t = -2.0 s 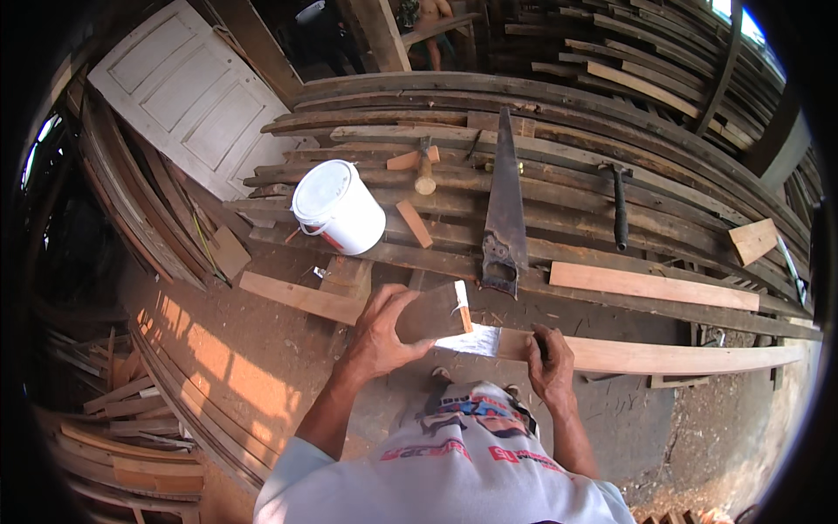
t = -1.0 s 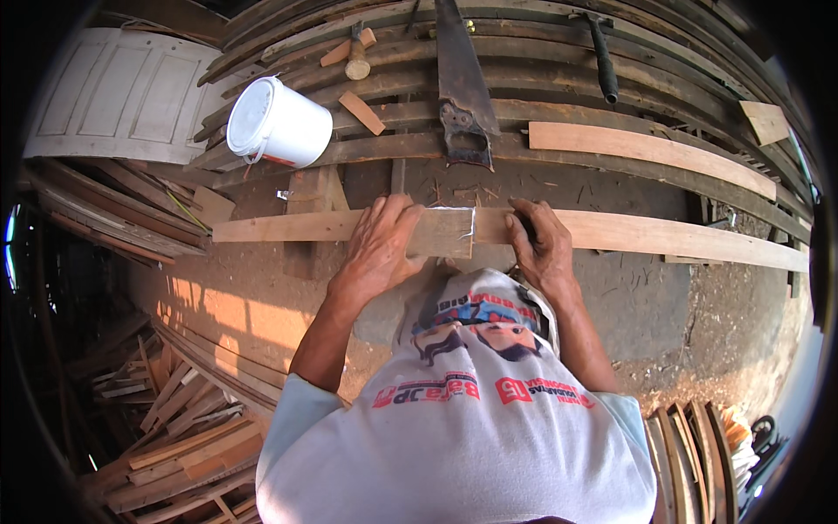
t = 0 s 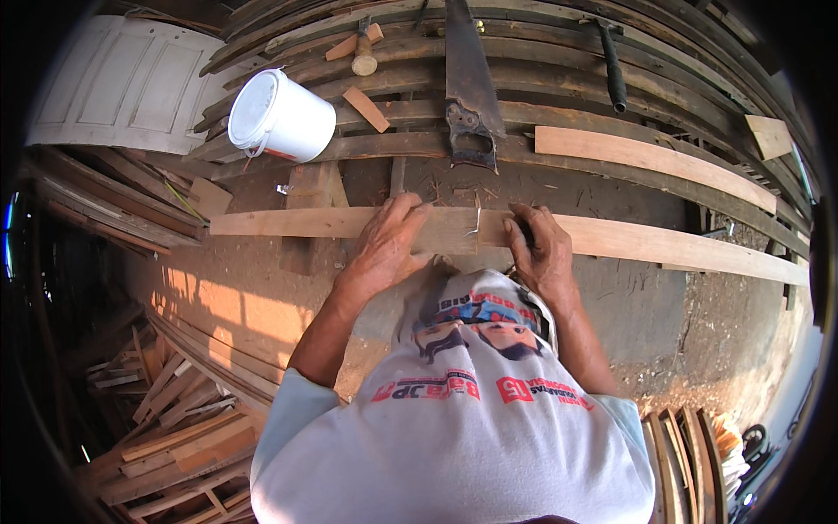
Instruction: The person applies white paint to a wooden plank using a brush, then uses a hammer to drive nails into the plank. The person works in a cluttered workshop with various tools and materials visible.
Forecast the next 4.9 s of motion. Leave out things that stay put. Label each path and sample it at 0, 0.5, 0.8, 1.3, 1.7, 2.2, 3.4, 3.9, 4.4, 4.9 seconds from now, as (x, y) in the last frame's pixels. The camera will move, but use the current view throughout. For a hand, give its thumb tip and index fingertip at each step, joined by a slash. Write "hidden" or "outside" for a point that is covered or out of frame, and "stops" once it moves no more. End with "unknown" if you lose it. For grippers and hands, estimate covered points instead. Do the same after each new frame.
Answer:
short brown wooden block: (443, 231) (424, 231) (419, 232) (427, 233) (432, 232) stops
claw hammer with black grip: (611, 62) (611, 62) (611, 62) (611, 62) (611, 62) (611, 62) (615, 63) (610, 65) (561, 93) (462, 200)
left hand: (425, 254)/(428, 209) (366, 229)/(342, 207) (405, 265)/(407, 284) (416, 287)/(405, 264) (397, 263)/(376, 208) (400, 261)/(382, 211) (397, 271)/(416, 273) (401, 260)/(423, 270) (407, 234)/(411, 240) (418, 231)/(419, 224)
right hand: (510, 227)/(516, 210) (483, 230)/(487, 206) (441, 251)/(431, 223) (431, 260)/(417, 214) (431, 261)/(419, 215) (427, 256)/(416, 209) (583, 50)/(604, 47) (600, 57)/(606, 43) (555, 106)/(556, 98) (484, 223)/(462, 187)

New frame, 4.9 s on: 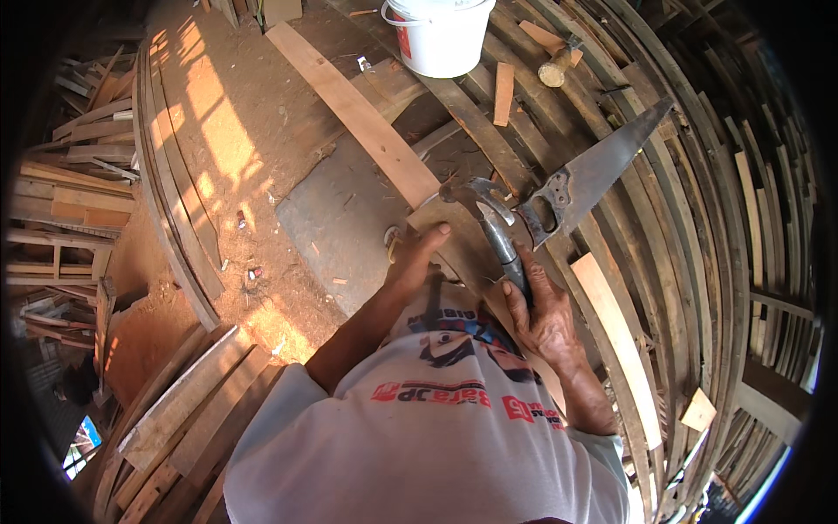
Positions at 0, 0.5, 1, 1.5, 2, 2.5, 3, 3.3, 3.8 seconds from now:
claw hammer with black grip: (505, 252) (507, 244) (506, 243) (511, 254) (559, 300) (558, 298) (577, 305) (565, 307) (579, 298)
left hand: (442, 226)/(441, 214) (441, 228)/(438, 209) (446, 226)/(441, 208) (456, 222)/(422, 205) (389, 146)/(338, 151) (379, 135)/(350, 122) (350, 147)/(340, 143) (352, 152)/(347, 149) (358, 143)/(343, 138)
right hand: (505, 286)/(518, 245) (507, 286)/(519, 234) (510, 275)/(521, 227) (514, 269)/(522, 245) (548, 317)/(556, 319) (555, 335)/(544, 323) (583, 337)/(556, 332) (575, 333)/(547, 334) (579, 332)/(569, 321)

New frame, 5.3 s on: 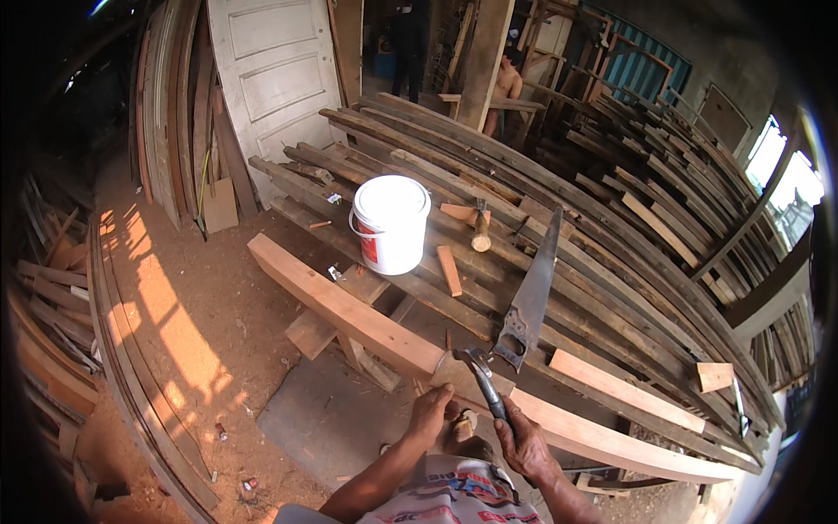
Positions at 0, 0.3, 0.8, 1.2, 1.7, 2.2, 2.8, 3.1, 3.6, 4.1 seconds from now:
claw hammer with black grip: (491, 397) (491, 396) (509, 401) (543, 392) (508, 419) (508, 418) (490, 405) (490, 400) stops
left hand: (448, 384)/(456, 394) (446, 384)/(453, 396) (440, 379)/(447, 395) (442, 381)/(450, 396) (439, 382)/(447, 396) (437, 383)/(445, 398) (439, 384)/(446, 400) (437, 385)/(443, 401) (435, 385)/(442, 399) (432, 389)/(438, 402)
right hand: (497, 423)/(505, 396) (497, 423)/(504, 395) (508, 416)/(516, 393) (535, 420)/(545, 392) (510, 437)/(518, 414) (513, 443)/(520, 416) (494, 430)/(502, 404) (498, 424)/(503, 396) (498, 415)/(500, 385) (504, 416)/(503, 394)

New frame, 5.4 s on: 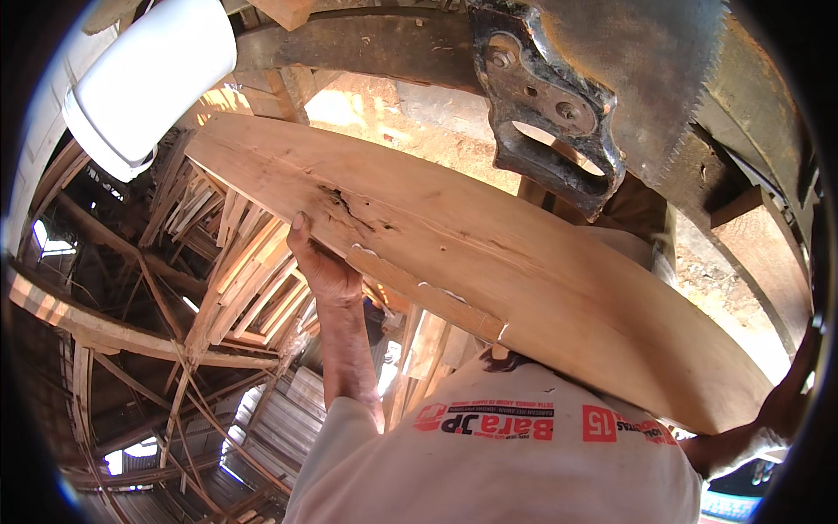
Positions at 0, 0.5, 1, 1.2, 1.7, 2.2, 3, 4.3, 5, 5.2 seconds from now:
short brown wooden block: (427, 293) (427, 293) (427, 293) (427, 293) (427, 293) (427, 293) (427, 293) (435, 298) (451, 262) (448, 258)
left hand: (292, 218)/(316, 182) (299, 239)/(321, 196) (298, 215)/(311, 174) (292, 190)/(314, 154) (421, 172)/(465, 132) (554, 179)/(574, 168) (545, 182)/(563, 172) (440, 218)/(471, 153) (429, 195)/(458, 139) (424, 204)/(452, 138)

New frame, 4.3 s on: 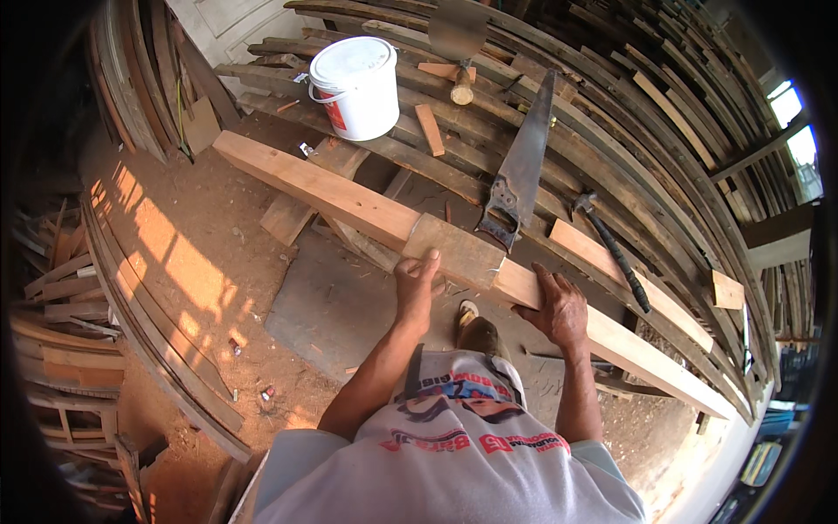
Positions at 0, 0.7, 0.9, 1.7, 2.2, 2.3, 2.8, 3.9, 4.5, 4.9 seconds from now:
left hand: (433, 250)/(424, 259) (415, 253)/(412, 258) (406, 261)/(407, 258) stops
right hand: (520, 312)/(539, 267) (510, 317)/(527, 269) (510, 322)/(518, 275) stops

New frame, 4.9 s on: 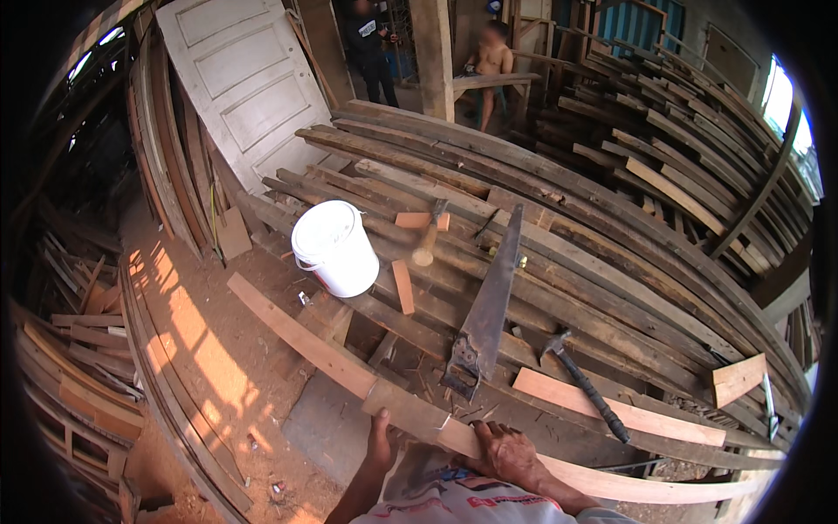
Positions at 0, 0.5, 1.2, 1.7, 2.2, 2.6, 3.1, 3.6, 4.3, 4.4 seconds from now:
left hand: (381, 412)/(394, 402) (380, 412)/(394, 403) (380, 413)/(391, 403) (376, 410)/(390, 401) (376, 452)/(391, 451) (375, 505)/(379, 513) outside (310, 500)/(324, 503) (281, 478)/(284, 478) (265, 464)/(267, 467)
right hand: (459, 462)/(480, 428) (458, 461)/(479, 428) (459, 462)/(477, 425) (461, 465)/(478, 421) (472, 451)/(486, 407) (390, 464)/(389, 428) (301, 498)/(288, 472) (255, 447)/(246, 428) (200, 367)/(199, 357) (197, 360)/(198, 353)

